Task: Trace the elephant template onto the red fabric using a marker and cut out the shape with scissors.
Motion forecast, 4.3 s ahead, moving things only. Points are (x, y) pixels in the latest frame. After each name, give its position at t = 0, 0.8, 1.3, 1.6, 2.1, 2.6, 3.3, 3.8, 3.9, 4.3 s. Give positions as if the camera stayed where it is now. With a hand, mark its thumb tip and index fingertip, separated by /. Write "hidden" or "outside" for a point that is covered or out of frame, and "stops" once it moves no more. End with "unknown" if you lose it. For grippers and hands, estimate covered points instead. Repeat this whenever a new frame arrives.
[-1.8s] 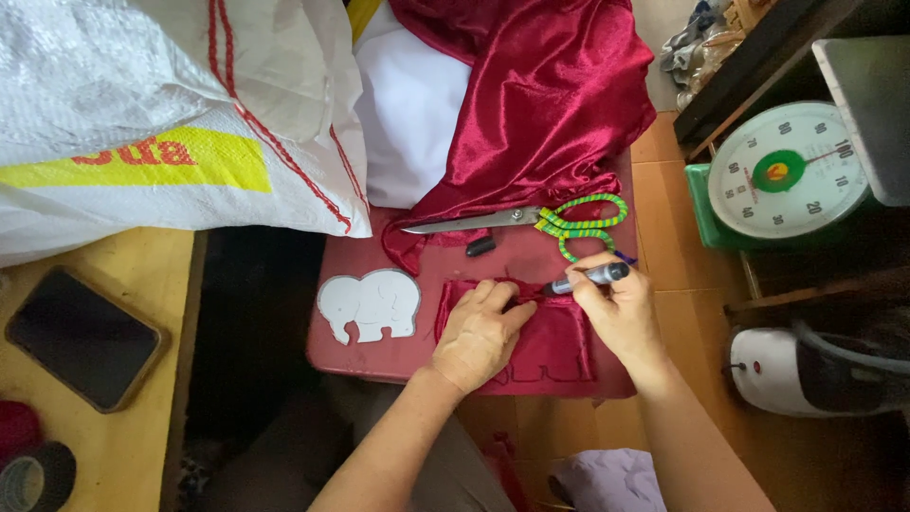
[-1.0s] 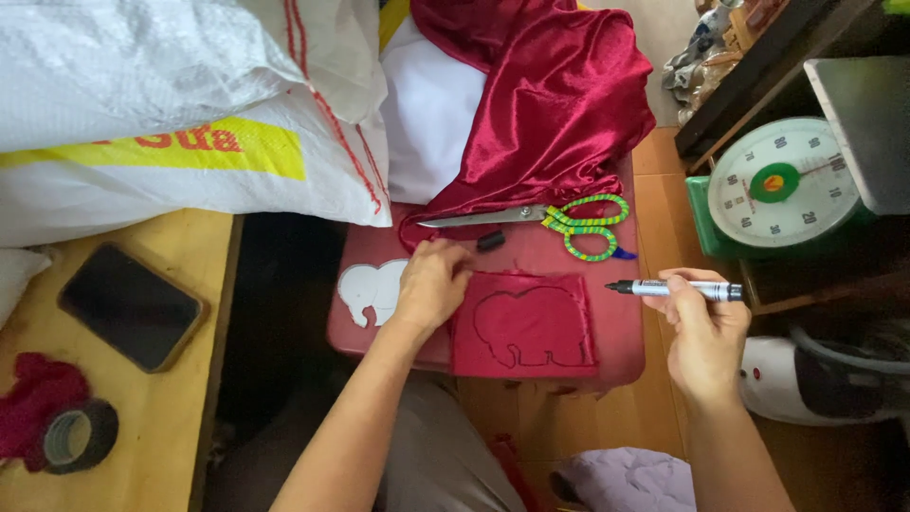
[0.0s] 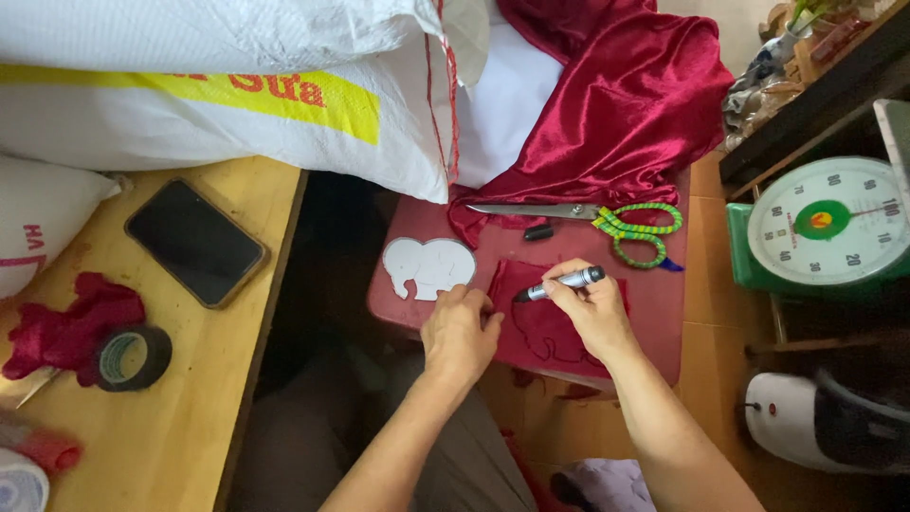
black and silver marker: (560, 283) (562, 281) (591, 265) (564, 278) (559, 281) (558, 279) (678, 300) (800, 378) (798, 368) (662, 283)
small red fabric piece: (550, 321) (555, 319) (554, 318) (553, 320) (551, 321) (550, 322) (567, 322) (573, 321) (572, 324) (566, 332)
left hand: (499, 318)/(488, 313) (512, 320)/(505, 310) (523, 340)/(528, 330) (524, 342)/(527, 332) (522, 344)/(526, 334) (522, 345)/(526, 336) (538, 314)/(522, 289) (534, 333)/(549, 338) (534, 363)/(548, 372) (507, 421)/(525, 427)
right hand: (547, 285)/(548, 279) (549, 280)/(548, 275) (590, 253)/(582, 255) (551, 275)/(549, 273) (544, 278)/(543, 276) (546, 275)/(544, 276) (668, 285)/(671, 283) (779, 365)/(787, 344) (776, 358)/(785, 334) (635, 301)/(645, 277)

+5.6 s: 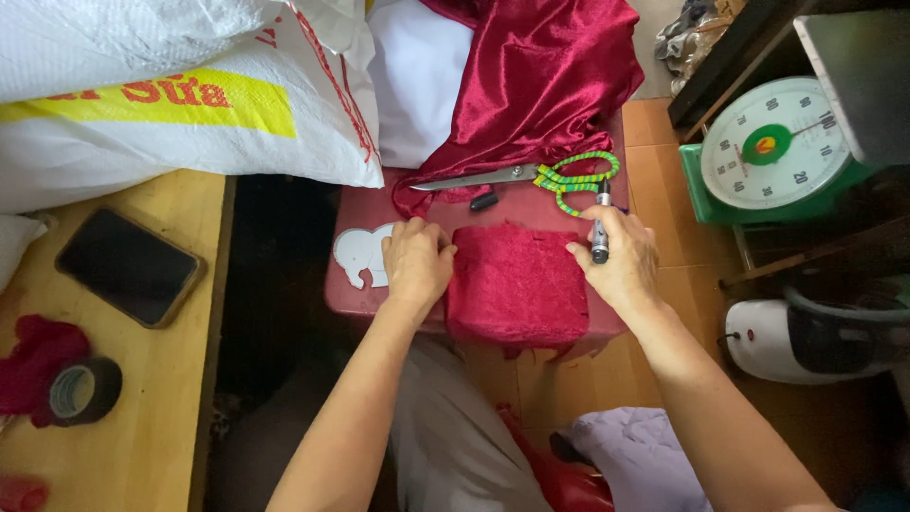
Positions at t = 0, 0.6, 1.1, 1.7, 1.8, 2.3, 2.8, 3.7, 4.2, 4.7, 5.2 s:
black and silver marker: (600, 225) (599, 215) (633, 239) (681, 279) (683, 277) (665, 274) (657, 273) (608, 276) (592, 288) (636, 268) (623, 271)
white paper elephant template: (370, 253) (370, 253) (382, 251) (379, 230) (434, 247) (533, 264) (532, 264) stops
left hand: (453, 251)/(445, 247) (450, 253)/(442, 240) (375, 264)/(331, 237) (342, 248)/(330, 249) (393, 263)/(378, 265) (498, 266)/(484, 261) (499, 267)/(484, 256) (492, 266)/(480, 255) stops
right hand: (573, 252)/(583, 218) (568, 244)/(581, 207) (599, 261)/(615, 232) (641, 284)/(667, 263) (644, 282)/(669, 264) (630, 277)/(652, 259) (623, 276)/(643, 259) (584, 292)/(593, 273) (577, 297)/(577, 286) (614, 278)/(623, 264) (608, 282)/(611, 268)

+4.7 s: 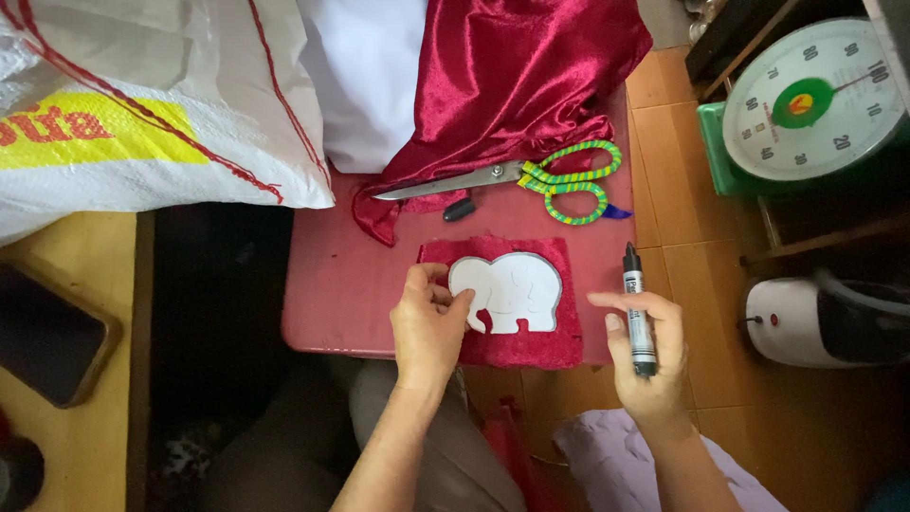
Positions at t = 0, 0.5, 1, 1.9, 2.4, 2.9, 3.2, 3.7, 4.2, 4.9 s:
black and silver marker: (637, 310) (621, 314) (591, 322) (585, 325) (581, 323) (575, 322) stops
left hand: (469, 293)/(450, 277) (469, 293)/(449, 276) (469, 293)/(447, 273) (468, 296)/(445, 270) (471, 298)/(444, 271) (482, 370)/(479, 341) (490, 352)/(466, 318) (461, 348)/(474, 330) (460, 340)/(472, 343) (454, 337)/(468, 341)
right hand: (610, 321)/(621, 304) (603, 325)/(607, 310) (577, 330)/(574, 317) (569, 334)/(564, 319) (571, 330)/(562, 319) (565, 329)/(557, 318) stops

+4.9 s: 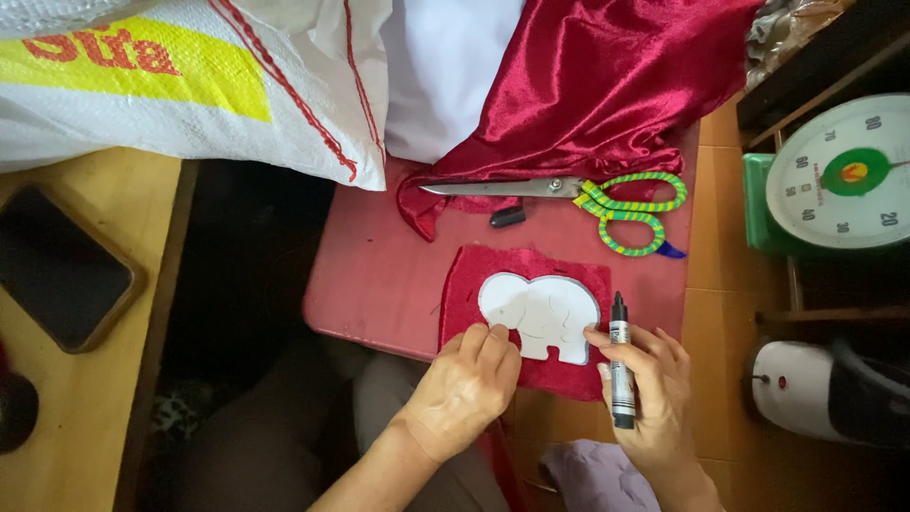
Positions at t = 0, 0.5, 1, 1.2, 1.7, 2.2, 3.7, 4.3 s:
black and silver marker: (620, 361) (635, 355) (622, 356) (624, 357) (650, 355) (645, 354) (622, 353) (620, 353)
left hand: (487, 350)/(502, 357) (487, 348)/(501, 353) (502, 354)/(513, 333) (492, 346)/(512, 330) (495, 343)/(512, 327) (498, 342)/(511, 321) (495, 333)/(506, 329) (492, 339)/(503, 336)
right hand: (604, 368)/(602, 353) (599, 363)/(619, 348) (599, 363)/(606, 344) (597, 368)/(607, 346) (635, 375)/(639, 346) (632, 374)/(632, 344) (604, 361)/(606, 340) (614, 366)/(604, 340)

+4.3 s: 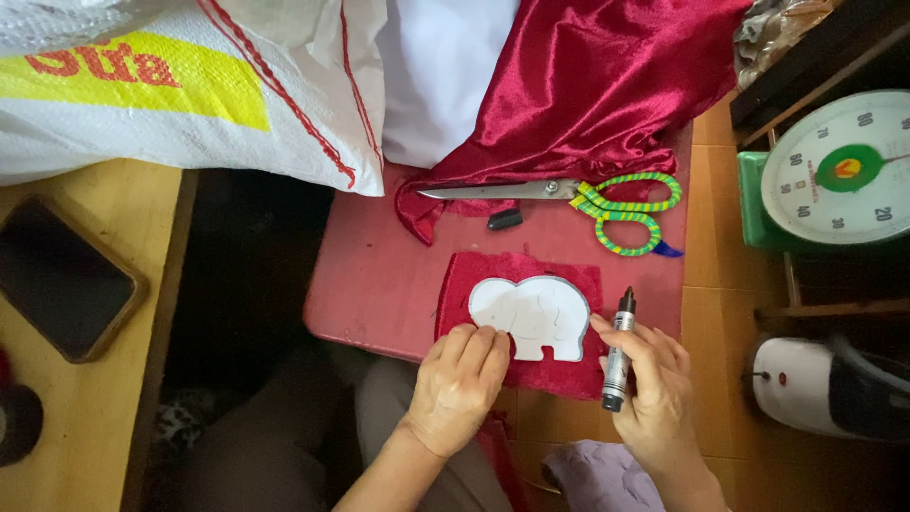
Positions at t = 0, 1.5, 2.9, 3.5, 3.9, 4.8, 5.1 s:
black and silver marker: (619, 350) (642, 347) (640, 348) (637, 346) (637, 345) (628, 347) (614, 352)
right hand: (613, 363)/(603, 337) (620, 361)/(625, 335) (619, 364)/(623, 337) (614, 359)/(620, 335) (611, 362)/(619, 335) (616, 367)/(610, 338) (597, 361)/(595, 344)

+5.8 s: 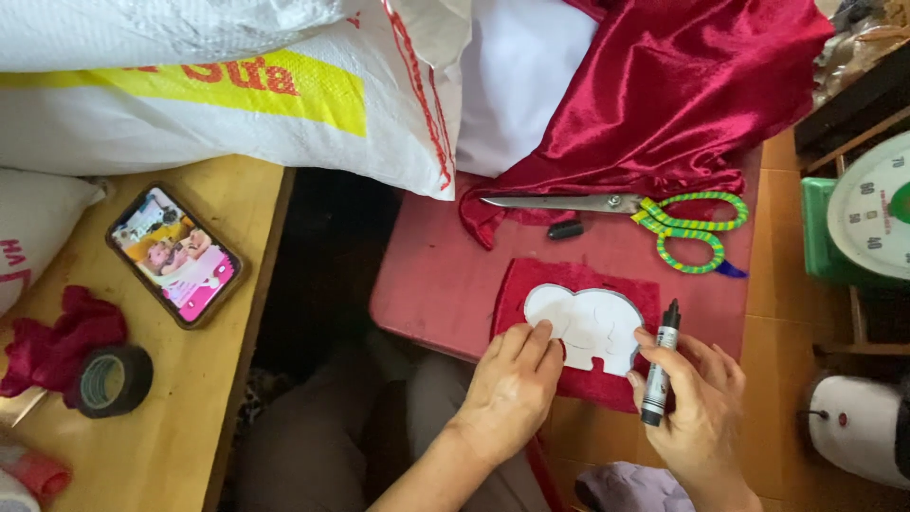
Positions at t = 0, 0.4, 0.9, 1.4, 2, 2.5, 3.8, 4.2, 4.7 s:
black and silver marker: (660, 363) (661, 363) (659, 362) (660, 363) (660, 360) (617, 289) (562, 265) (572, 259) (572, 260)
left hand: (543, 367)/(553, 344) (591, 417)/(564, 345) (591, 433)/(579, 387) (596, 374)/(566, 339) (582, 368)/(596, 320) (584, 371)/(591, 324) stops
right hand: (631, 374)/(644, 353) (631, 372)/(644, 351) (631, 371)/(645, 352) (632, 370)/(644, 353) (629, 370)/(645, 351) (594, 304)/(584, 286) (535, 287)/(538, 271) (543, 278)/(550, 262) (544, 276)/(551, 262)

